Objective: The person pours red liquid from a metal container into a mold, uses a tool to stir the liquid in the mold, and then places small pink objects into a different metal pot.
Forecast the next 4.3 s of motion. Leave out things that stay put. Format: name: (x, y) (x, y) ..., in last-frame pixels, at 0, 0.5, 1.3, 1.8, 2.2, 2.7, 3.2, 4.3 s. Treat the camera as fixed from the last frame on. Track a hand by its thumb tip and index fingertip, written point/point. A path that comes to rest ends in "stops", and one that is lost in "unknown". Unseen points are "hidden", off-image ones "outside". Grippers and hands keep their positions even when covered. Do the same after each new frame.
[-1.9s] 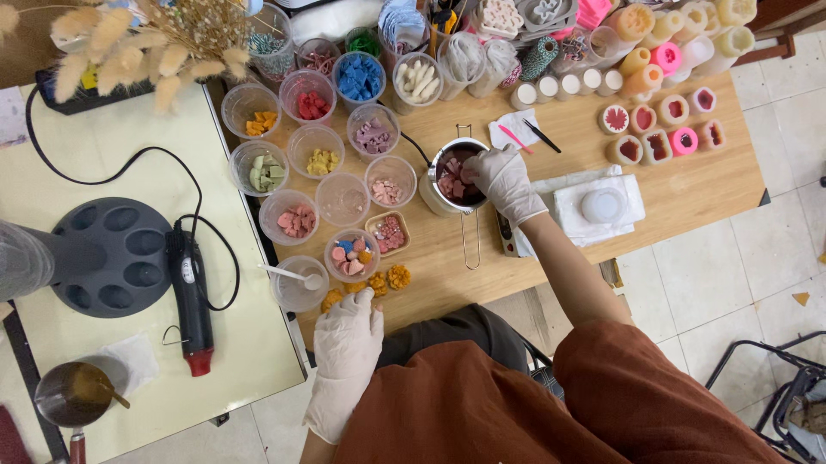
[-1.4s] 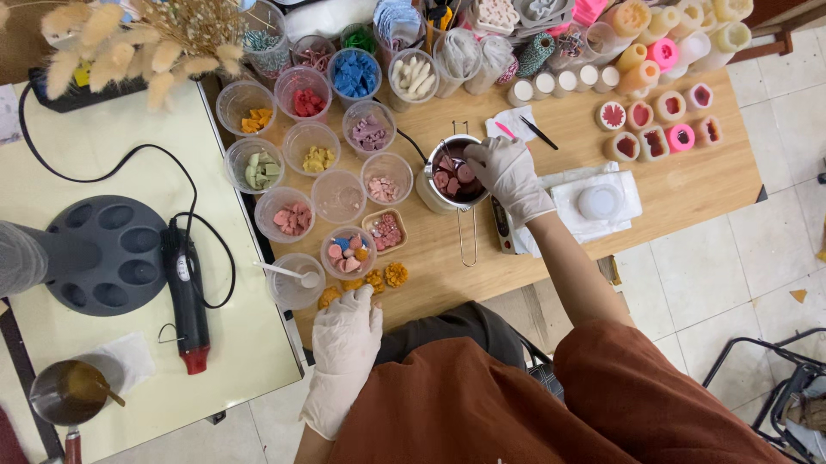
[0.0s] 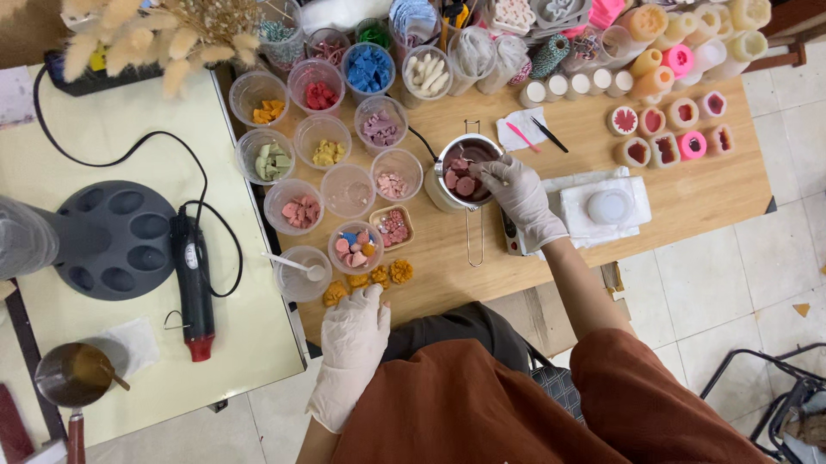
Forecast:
thin metal stirring tool: (466, 161) (463, 173) (465, 174) (494, 172) (485, 184) (471, 206) (515, 222) hidden
left hand: (386, 305)/(376, 290) (385, 305)/(376, 293) (376, 304)/(365, 291) (367, 306)/(355, 300) (360, 319)/(349, 312) (368, 338)/(356, 326) (423, 330)/(406, 322) (776, 314)/(754, 255)
right hand: (481, 180)/(476, 168) (488, 191)/(469, 176) (487, 189)/(474, 177) (507, 174)/(513, 160) (523, 206)/(533, 194) (474, 227)/(475, 208) (529, 235)/(519, 222) outside

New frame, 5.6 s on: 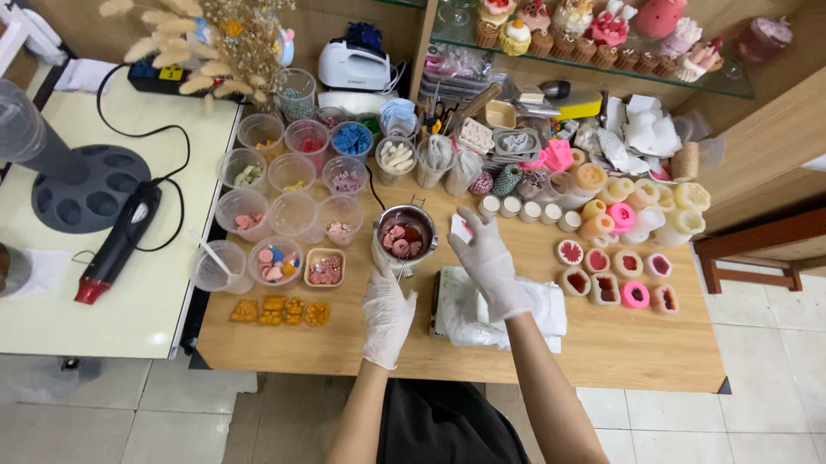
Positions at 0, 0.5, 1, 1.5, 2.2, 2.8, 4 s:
thin metal stirring tool: hidden (400, 232) (420, 231) (415, 213) (417, 220) (418, 214) (408, 217)
left hand: (412, 293)/(376, 255) (407, 273)/(383, 248) (408, 273)/(391, 265) (416, 274)/(393, 270) (409, 271)/(387, 271) (407, 271)/(386, 271) (413, 265)/(392, 264)
right hand: (450, 237)/(461, 209) (403, 264)/(403, 242) (425, 242)/(426, 239) (419, 215)/(420, 204) (427, 214)/(424, 214) (412, 211)/(416, 215) (405, 220)/(407, 215)

